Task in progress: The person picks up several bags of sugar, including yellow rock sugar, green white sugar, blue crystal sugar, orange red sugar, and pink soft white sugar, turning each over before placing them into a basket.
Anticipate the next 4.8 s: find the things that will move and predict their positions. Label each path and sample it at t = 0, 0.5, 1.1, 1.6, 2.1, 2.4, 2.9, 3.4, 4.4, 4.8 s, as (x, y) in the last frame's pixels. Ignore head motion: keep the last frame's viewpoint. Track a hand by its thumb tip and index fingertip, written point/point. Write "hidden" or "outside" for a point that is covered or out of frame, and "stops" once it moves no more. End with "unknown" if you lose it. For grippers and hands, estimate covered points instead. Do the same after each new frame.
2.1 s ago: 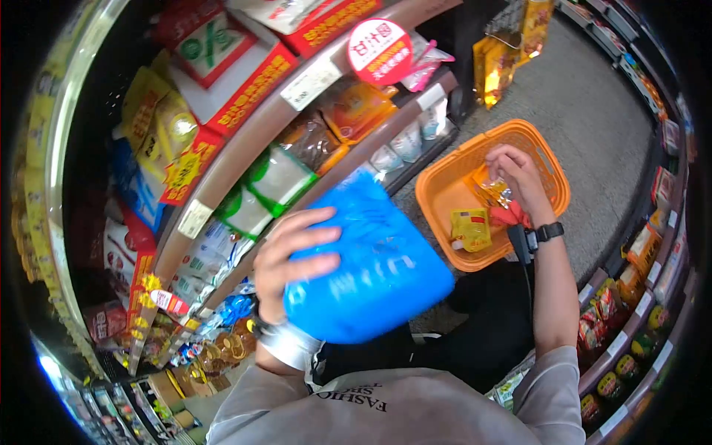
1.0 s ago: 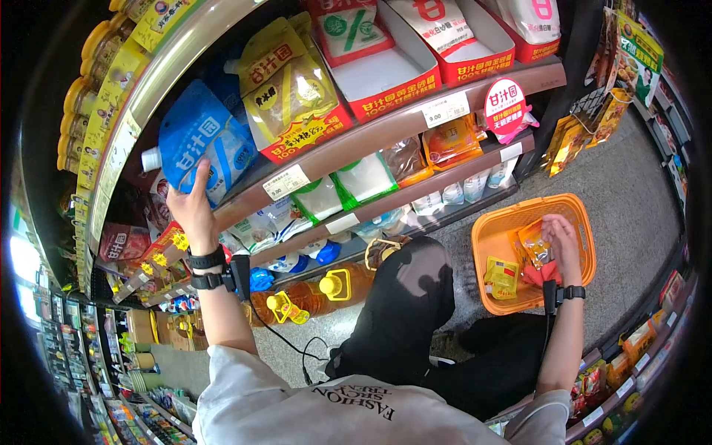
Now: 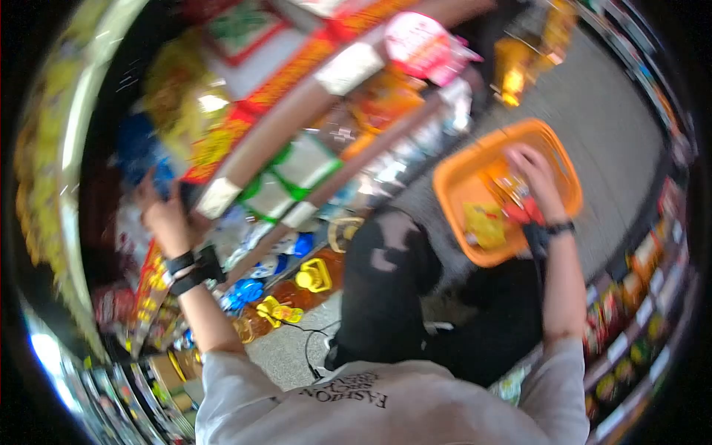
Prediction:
red cloth: (523, 211) (523, 211) (523, 211) (546, 195) (599, 163) (624, 163) (574, 199) stops
orange bag of red sugar: (507, 185) (507, 185) (507, 185) (507, 185) (507, 185) (507, 185) (507, 185) (509, 186) (496, 148) (515, 141)
left hand: (172, 181)/(155, 169) (242, 178)/(230, 166) (518, 202)/(513, 197) (547, 183)/(547, 174) (606, 159)/(603, 146) (633, 146)/(623, 136) (556, 201)/(557, 196) (492, 186)/(491, 175) (490, 102)/(497, 102) (513, 139)/(516, 120)
right hand: (515, 152)/(507, 153) (540, 140)/(531, 146) (549, 149)/(548, 150) (564, 149)/(565, 151) (583, 162)/(586, 163) (585, 164)/(588, 162) (576, 156)/(580, 159) (559, 150)/(562, 153) (531, 177)/(515, 143) (542, 151)/(534, 133)

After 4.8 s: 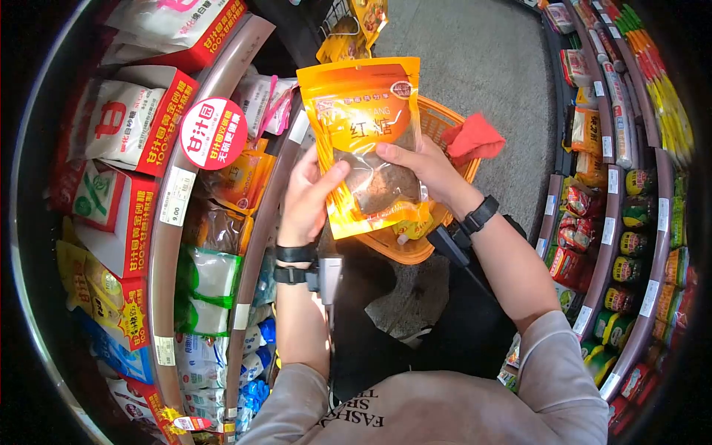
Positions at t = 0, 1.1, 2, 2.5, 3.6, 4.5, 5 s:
orange bag of red sugar: (365, 145) (337, 146) (340, 136) (342, 137) (331, 147) (339, 146) (340, 135)
left hand: (341, 162)/(340, 135) (340, 180)/(309, 135) (344, 173)/(311, 133) (347, 174)/(315, 137) (291, 168)/(313, 143) (349, 204)/(314, 139) (346, 193)/(327, 153)
right hand: (380, 149)/(370, 131) (355, 178)/(351, 150) (355, 179)/(351, 154) (360, 155)/(354, 142) (362, 151)/(356, 136) (367, 150)/(359, 143) (362, 159)/(357, 149)

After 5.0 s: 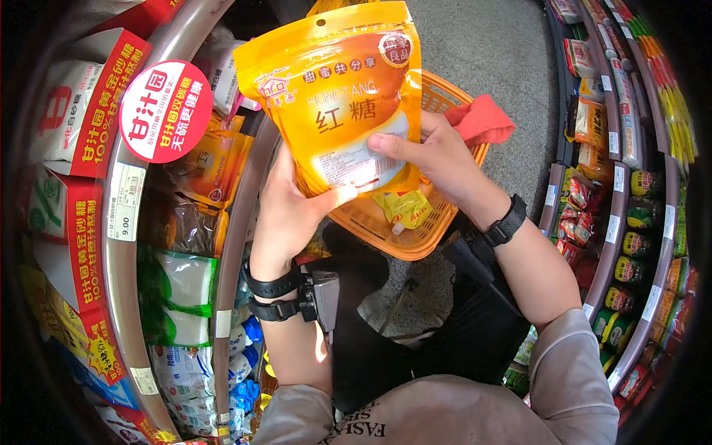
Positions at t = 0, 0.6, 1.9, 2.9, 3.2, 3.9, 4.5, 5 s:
orange bag of red sugar: (342, 109) (354, 94) (372, 98) (242, 150) (210, 158) stops
left hand: (348, 188)/(322, 133) (361, 176)/(297, 118) (375, 188)/(360, 155) (246, 162)/(228, 154) (202, 163)/(187, 169) (219, 172)/(170, 200) (387, 162)/(381, 141) (407, 222)/(400, 214)
right hand: (376, 143)/(365, 128) (374, 142)/(369, 117) (401, 132)/(397, 102) (364, 156)/(359, 124) (365, 166)/(360, 129) (364, 163)/(355, 135) (435, 82)/(431, 69) (464, 80)/(459, 73)

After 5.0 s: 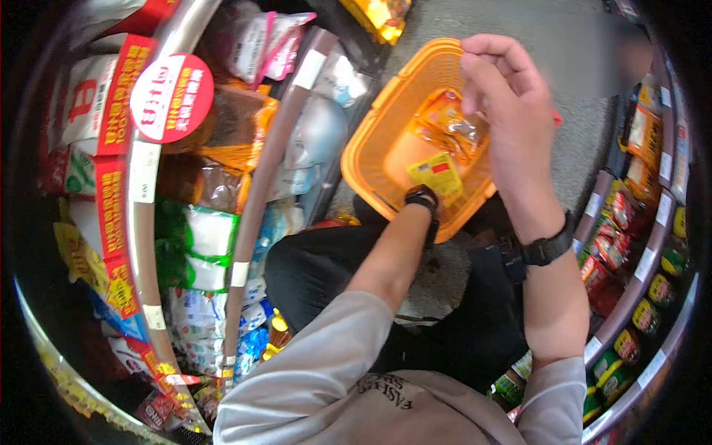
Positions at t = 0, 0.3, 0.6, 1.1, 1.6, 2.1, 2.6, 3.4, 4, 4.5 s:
yellow spouted rock sugar pouch: (437, 178) (437, 178) (437, 178) (450, 149) (294, 131) (336, 70) (367, 91) (371, 105) (361, 106) (378, 77)
left hand: (436, 202)/(431, 192) (438, 205)/(431, 193) (439, 205)/(431, 192) (429, 172)/(406, 159) (194, 146)/(229, 106) (325, 144)/(320, 97) (343, 124)/(349, 93) (287, 113)/(314, 96) (269, 112)/(296, 86) (369, 150)/(321, 102)
right hand: (465, 58)/(462, 49) (449, 64)/(445, 54) (440, 68)/(435, 62) (452, 58)/(453, 49) (351, 181)/(354, 102) (350, 140)/(354, 98) (373, 110)/(374, 102) (367, 156)/(365, 113) (356, 146)/(351, 113) (364, 116)/(370, 93)

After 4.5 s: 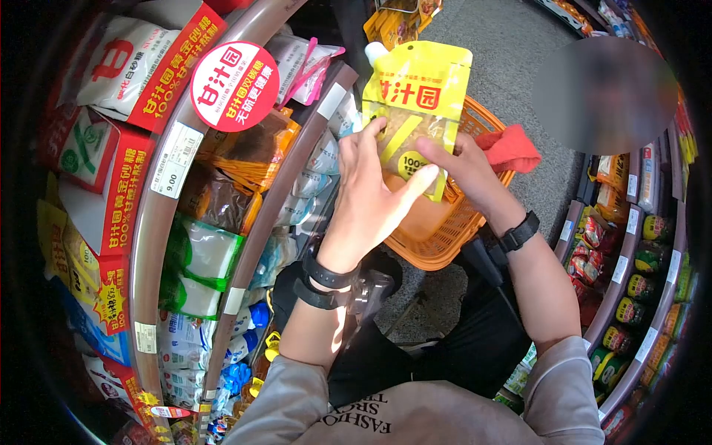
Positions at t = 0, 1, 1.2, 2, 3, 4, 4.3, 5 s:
yellow spouted rock sugar pouch: (414, 115) (375, 109) (375, 108) (393, 99) (376, 123) (71, 269) stops
orange bag of red sugar: (447, 190) (447, 190) (447, 190) (447, 190) (447, 190) (447, 190) (447, 190) (428, 159)
left hand: (421, 172)/(382, 127) (390, 150)/(382, 119) (391, 154)/(382, 119) (394, 145)/(343, 106) (391, 192)/(369, 151) (75, 299)/(44, 331) (174, 300)/(89, 299) (456, 179)/(444, 164)
right hand: (420, 143)/(412, 127) (431, 144)/(414, 127) (431, 144)/(414, 125) (437, 136)/(422, 112) (440, 159)/(430, 130) (437, 169)/(405, 126) (425, 147)/(422, 119) (511, 120)/(510, 105)

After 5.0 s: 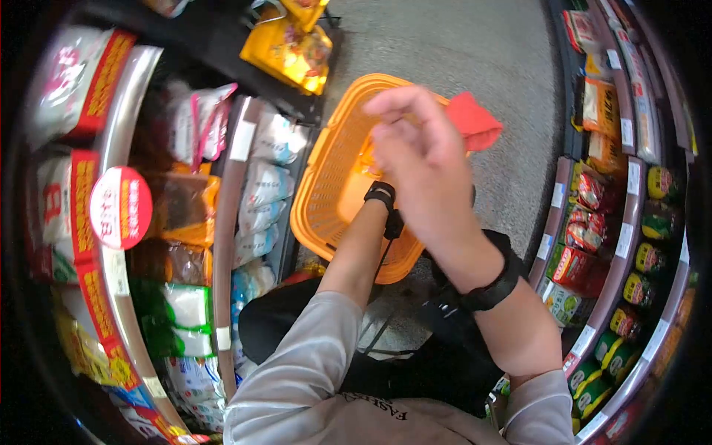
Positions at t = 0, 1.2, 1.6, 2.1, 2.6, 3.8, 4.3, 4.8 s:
orange bag of red sugar: (373, 158) (257, 219) (235, 203) (222, 213) (231, 206) (236, 175) (201, 209) (219, 202)
left hand: (410, 171)/(395, 157) (215, 229)/(211, 178) (248, 230)/(251, 189) (210, 226)/(228, 193) (211, 230)/(218, 199) (256, 225)/(245, 180) (197, 232)/(210, 191) (203, 222)/(223, 195)
right hand: (379, 132)/(373, 110) (287, 179)/(290, 153) (257, 196)/(254, 160) (253, 225)/(253, 167) (258, 213)/(257, 155) (265, 222)/(261, 179) (250, 218)/(255, 179) (257, 201)/(263, 192)

